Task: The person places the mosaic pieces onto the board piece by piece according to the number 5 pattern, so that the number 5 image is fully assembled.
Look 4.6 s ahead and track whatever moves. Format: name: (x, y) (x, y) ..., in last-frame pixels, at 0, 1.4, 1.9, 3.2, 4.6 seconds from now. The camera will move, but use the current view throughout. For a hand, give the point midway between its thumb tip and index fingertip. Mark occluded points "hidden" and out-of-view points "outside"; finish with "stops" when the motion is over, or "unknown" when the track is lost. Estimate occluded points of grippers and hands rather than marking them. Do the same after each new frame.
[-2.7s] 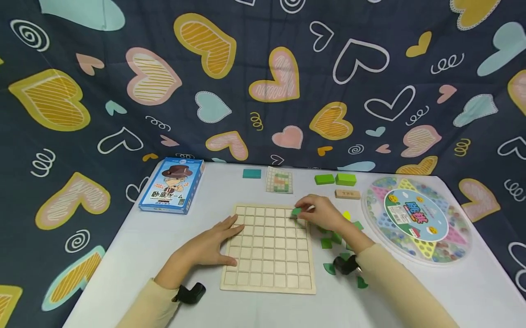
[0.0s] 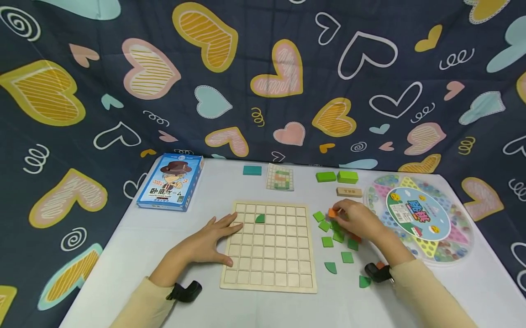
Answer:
orange square tile: (332, 213) (259, 228) stops
orange square tile: (357, 238) hidden (349, 230) (258, 239) (258, 239)
orange square tile: (381, 265) (381, 265) (381, 265) (381, 265) (269, 239)
right hand: (328, 216) (335, 229) (342, 232) (367, 261) (268, 238)

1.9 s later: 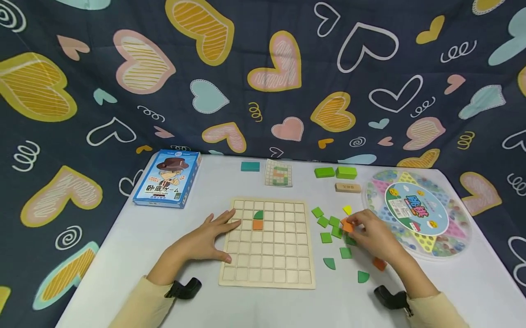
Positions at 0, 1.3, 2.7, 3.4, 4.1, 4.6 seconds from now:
orange square tile: (348, 226) (256, 236) stops
orange square tile: (379, 263) (380, 261) (268, 236) stops
orange square tile: (346, 222) (346, 222) (346, 222) (345, 223) (279, 235) (279, 236)
right hand: (340, 228) (366, 256) (267, 235) (342, 222) (275, 235) (279, 233)

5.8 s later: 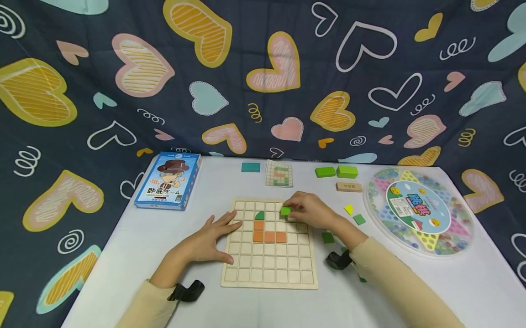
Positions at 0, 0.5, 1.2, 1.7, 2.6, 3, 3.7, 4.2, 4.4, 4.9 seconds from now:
light green square tile: (285, 211) (270, 216) stops
light green square tile: hidden hidden (324, 223) (293, 218) (281, 216) stops
light green square tile: (338, 232) (338, 232) (338, 232) (338, 232) (338, 232) (337, 231) (292, 216) stops
right hand: (283, 211) (266, 218) (318, 221) (290, 219) (329, 217) (333, 231) (287, 218) (314, 211) (333, 214) (346, 206)

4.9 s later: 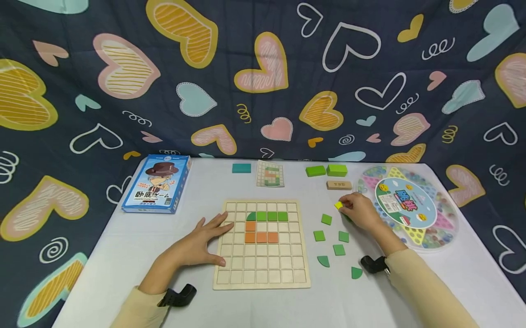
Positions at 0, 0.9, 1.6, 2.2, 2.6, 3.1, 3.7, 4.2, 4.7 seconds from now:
yellow triangular tile: (339, 205) (283, 237) stops
light green square tile: (326, 220) (326, 220) (325, 218) (285, 249) stops
light green square tile: (319, 236) (319, 236) (319, 236) (319, 236) (319, 235) (291, 261) (286, 261) stops
dark green quarter-circle tile: (356, 272) (356, 272) (356, 272) (356, 272) (356, 272) (356, 272) (356, 272) (357, 270) (299, 275)
right hand: (337, 205) (279, 236) (321, 220) (282, 250) (312, 235) (290, 260) (285, 262) (346, 269) (293, 276)

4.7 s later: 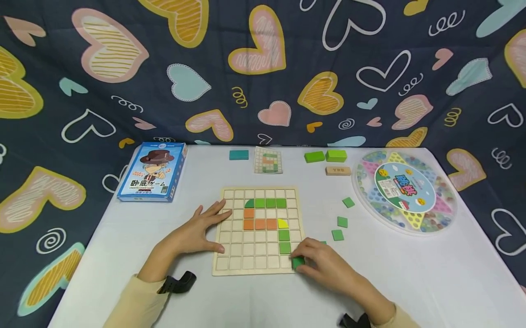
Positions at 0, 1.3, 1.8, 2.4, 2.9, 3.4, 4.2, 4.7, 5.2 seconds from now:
dark green quarter-circle tile: (298, 262) (285, 261) stops
green square tile: (348, 202) (349, 203) (307, 230) (274, 261) stops
green square tile: (342, 221) (342, 221) (342, 221) (342, 221) (343, 221) (268, 261) (260, 262) stops
dark green quarter-circle tile: (322, 246) (322, 246) (322, 246) (322, 246) (322, 246) (322, 246) (322, 245) (296, 251) (248, 261)
right hand: (292, 264) (344, 204) (305, 231) (274, 258) (338, 222) (264, 262) (305, 245) (292, 254) (243, 265)

